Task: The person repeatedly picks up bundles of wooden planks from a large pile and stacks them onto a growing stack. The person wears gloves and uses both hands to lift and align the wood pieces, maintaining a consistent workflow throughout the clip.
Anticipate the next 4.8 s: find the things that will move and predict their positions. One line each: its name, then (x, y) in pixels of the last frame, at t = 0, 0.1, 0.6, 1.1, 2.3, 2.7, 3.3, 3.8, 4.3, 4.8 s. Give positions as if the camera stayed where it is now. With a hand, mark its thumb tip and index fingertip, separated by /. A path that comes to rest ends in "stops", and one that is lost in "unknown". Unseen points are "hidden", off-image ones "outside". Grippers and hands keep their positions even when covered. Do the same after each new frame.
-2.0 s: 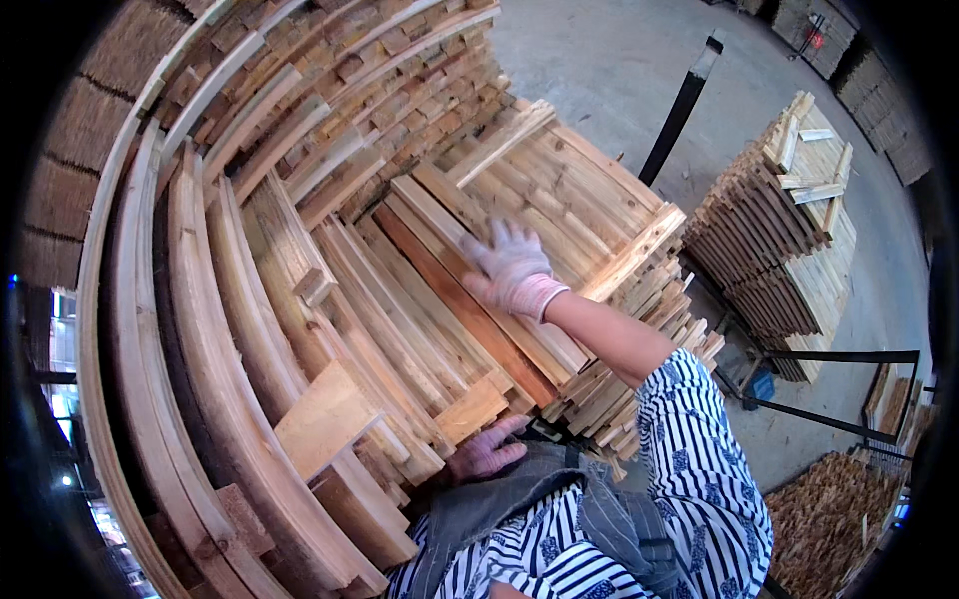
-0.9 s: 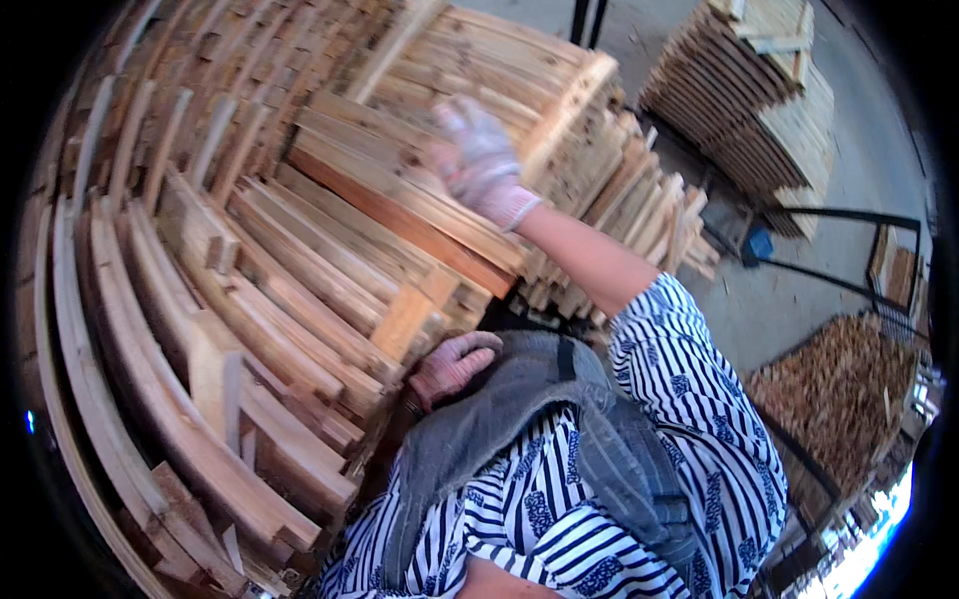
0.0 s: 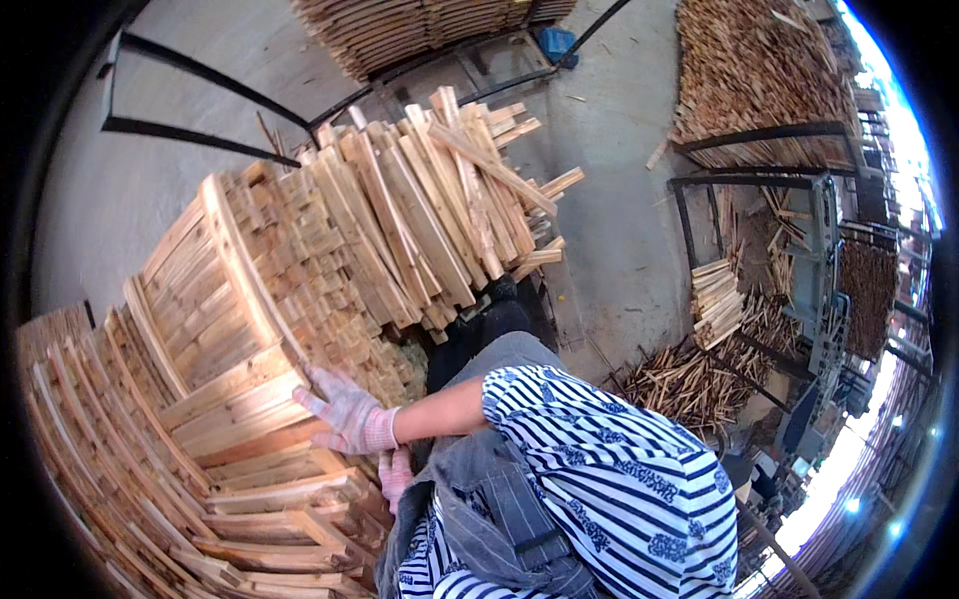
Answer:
bundle of wooden planks: (477, 183) (477, 183) (479, 178) (482, 177) (480, 199) (487, 197) (539, 283) (498, 297) (292, 360) (263, 433)
left hand: (405, 448)/(395, 435) (415, 444)/(401, 428) (479, 253)/(460, 250) (488, 220)/(464, 234) (436, 225)/(442, 235) (487, 248)/(475, 249) (537, 292)/(538, 290) (503, 281)/(506, 276) (354, 366)/(322, 339) (303, 417)/(301, 405)
right hand: (322, 435)/(302, 385) (347, 413)/(329, 368) (510, 188)/(520, 172) (480, 173)/(502, 166) (484, 197)/(482, 200) (494, 236)/(498, 230) (537, 255)/(528, 247) (509, 272)/(503, 247) (346, 355)/(276, 272) (258, 408)/(215, 385)

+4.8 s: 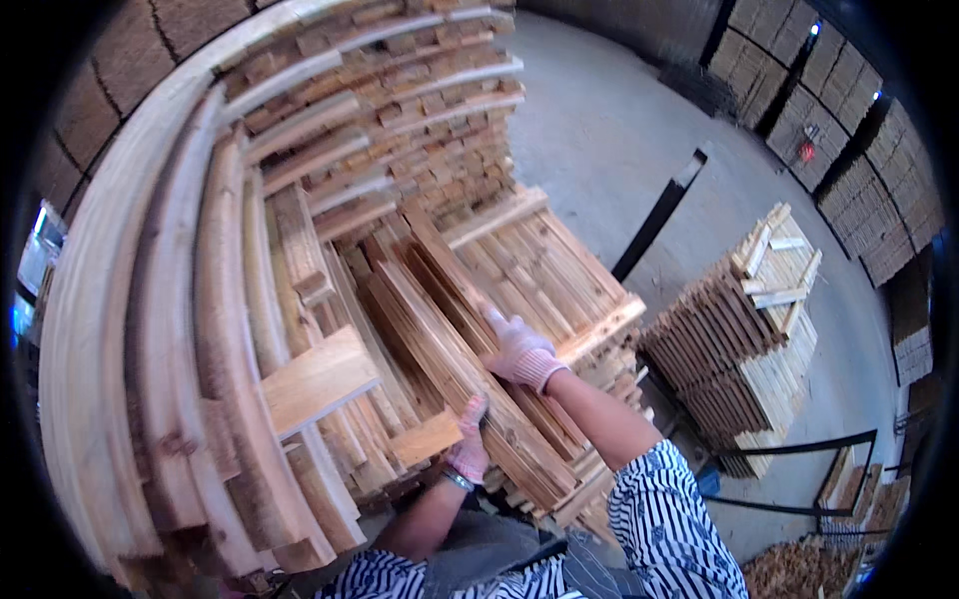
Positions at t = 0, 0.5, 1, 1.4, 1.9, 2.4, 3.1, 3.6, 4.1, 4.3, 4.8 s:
bundle of wooden planks: (468, 359) (478, 372) (479, 385) (478, 384) (472, 382) (497, 385) (475, 378) (509, 380) (497, 301) stops
left hand: (470, 395)/(466, 386) (481, 401)/(479, 394) (481, 395)/(487, 390) (485, 407)/(485, 395) (486, 389)/(490, 381) (492, 399)/(498, 392) (467, 376)/(493, 379) (494, 369)/(513, 356) (550, 406)/(521, 362) stops
right hand: (486, 354)/(492, 303) (509, 302)/(513, 266) (503, 300)/(514, 257) (529, 279)/(532, 243) (490, 359)/(494, 325) (532, 334)/(523, 323) (498, 329)/(510, 290) (500, 387)/(521, 335) (564, 263)/(571, 227) (538, 275)/(548, 244) (529, 260)/(548, 239)

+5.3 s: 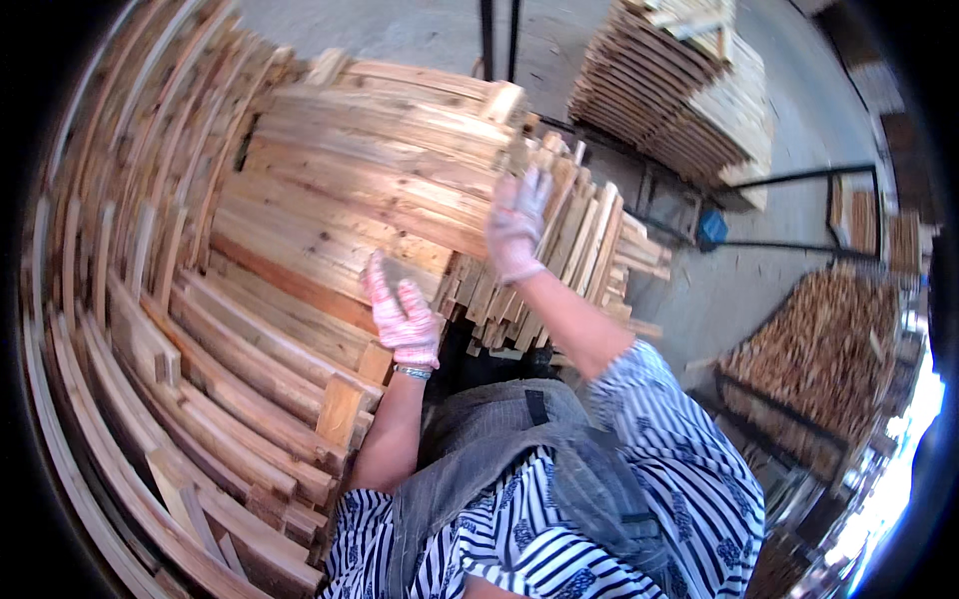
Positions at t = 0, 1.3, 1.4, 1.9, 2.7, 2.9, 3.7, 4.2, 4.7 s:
bundle of wooden planks: (577, 240) (577, 240) (578, 268) (570, 274) (588, 317) (587, 317) (578, 413) (620, 424) (596, 211)
left hand: (402, 279)/(376, 253) (535, 336)/(537, 339) (539, 328)/(523, 336) (547, 341)/(530, 329) (537, 352)/(530, 360) (549, 334)/(556, 341) (568, 402)/(555, 408) (627, 407)/(618, 414) (604, 377)/(598, 304)
right hand: (494, 181)/(513, 154) (615, 329)/(602, 336) (600, 320)/(591, 327) (586, 319)/(568, 325) (590, 354)/(581, 354) (586, 343)/(582, 333) (576, 410)/(557, 419) (632, 422)/(616, 418) (641, 359)/(642, 292)

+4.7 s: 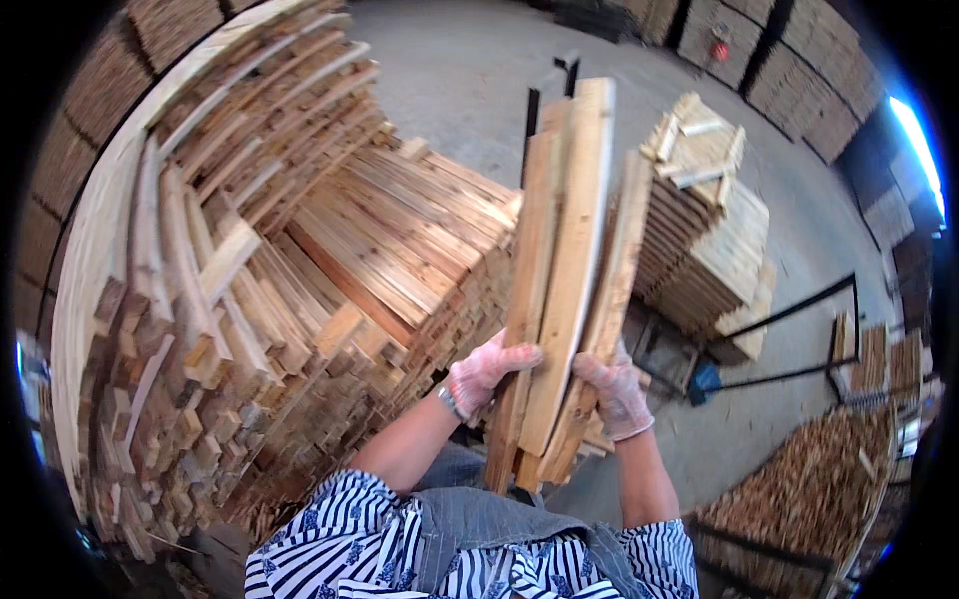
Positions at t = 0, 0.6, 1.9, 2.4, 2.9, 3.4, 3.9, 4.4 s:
bundle of wooden planks: (566, 285) (406, 277) (407, 296) (402, 299) (409, 315) (410, 313) (415, 313) (425, 317)
left hand: (542, 352)/(549, 324) (398, 279)/(390, 296) (409, 316)/(376, 350) (414, 316)/(377, 349) (409, 313)/(383, 343) (396, 310)/(387, 321) (403, 307)/(387, 329) (403, 312)/(392, 330)
right hand: (577, 358)/(585, 321) (419, 257)/(426, 232) (442, 190)/(448, 186) (436, 179)/(438, 162) (394, 263)/(407, 225) (385, 279)/(416, 262) (401, 276)/(417, 242) (382, 129)/(419, 77)

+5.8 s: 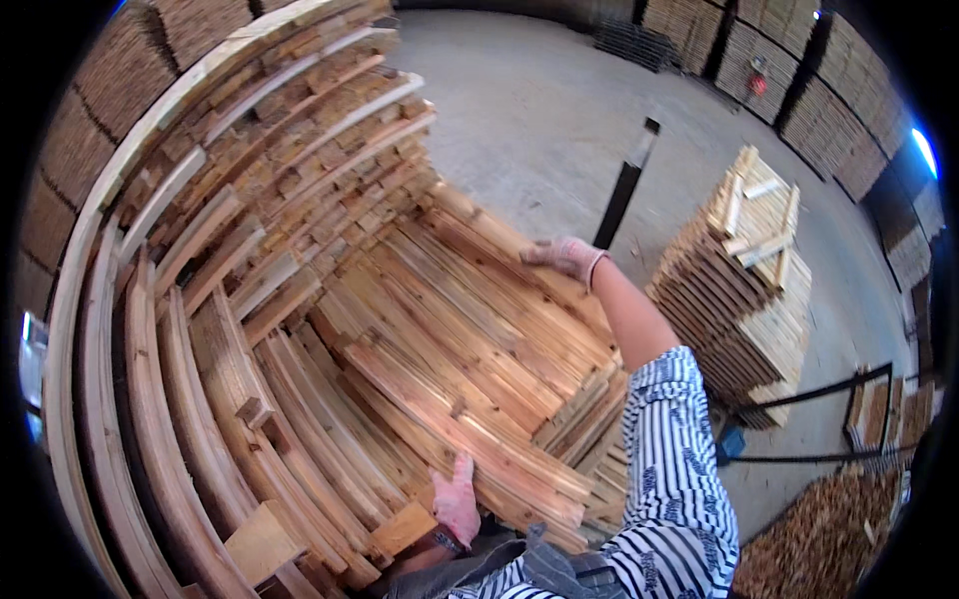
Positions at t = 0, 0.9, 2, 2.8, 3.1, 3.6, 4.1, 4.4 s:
bundle of wooden planks: (465, 442) (453, 441) (505, 489) (503, 388) (425, 312) (421, 319) (389, 490) (424, 472)
pale wooden slat: hidden hidden hidden hidden hidden hidden (474, 332) (492, 366)
left hand: (465, 466)/(444, 455) (466, 456)/(431, 470) (510, 515)/(503, 493) (550, 515)/(500, 431) (511, 448)/(462, 378) (492, 426)/(464, 377) (491, 558)/(489, 506) (512, 548)/(500, 503)
right hand: (525, 253)/(527, 253) (494, 249)/(500, 232) (522, 483)/(516, 475) (562, 523)/(568, 390) (512, 438)/(565, 315) (503, 402)/(524, 333) (514, 367)/(527, 316) (493, 373)/(495, 341)

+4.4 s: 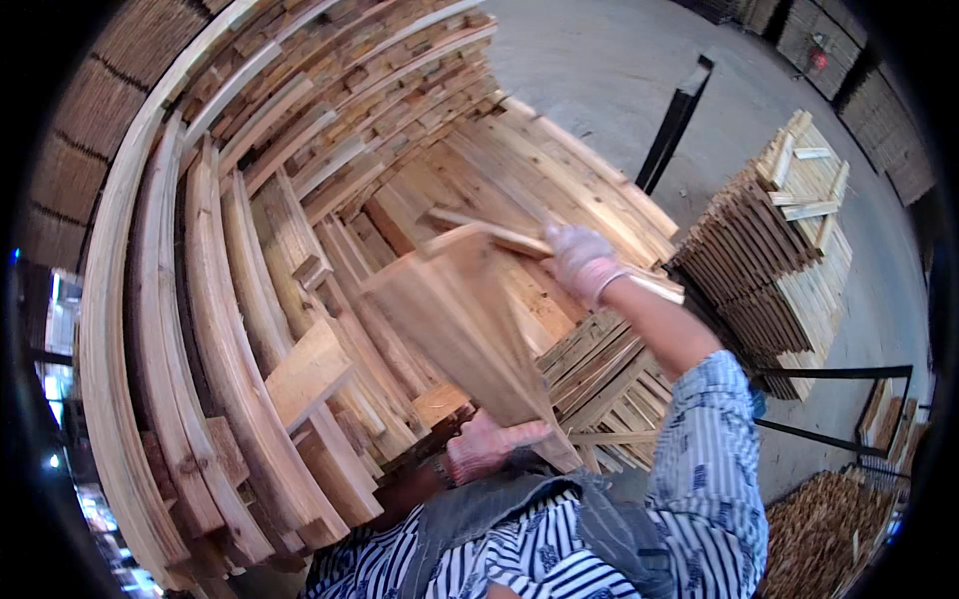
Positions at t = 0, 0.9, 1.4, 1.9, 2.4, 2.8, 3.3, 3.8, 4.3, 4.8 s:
bundle of wooden planks: (472, 344) (572, 334) (514, 314) (492, 315) (557, 336) hidden hidden hidden hidden hidden
pale wooden slat: (547, 252) (456, 178) (466, 162) (457, 160) stops
brown wooden slat: hidden hidden hidden hidden hidden (582, 274) (556, 302) (584, 276) stops
brown wooden plank: hidden hidden hidden hidden hidden (546, 356) (594, 372) (569, 394) (541, 365) (499, 270)
left hand: (547, 432)/(541, 387) (575, 413)/(560, 363) (557, 385)/(546, 354) (540, 361)/(532, 342) (560, 365)/(557, 339) (586, 429)/(563, 372) (607, 482)/(599, 417) (589, 462)/(586, 414) (552, 383)/(544, 353) (537, 431)/(535, 395)
right hand: (547, 263)/(551, 235) (459, 183)/(439, 178) (426, 176)/(431, 173) (468, 197)/(473, 160) (567, 390)/(580, 340) (637, 324)/(628, 273) (604, 284)/(593, 273) (578, 269)/(578, 267) (573, 316)/(569, 271) (504, 277)/(504, 248)

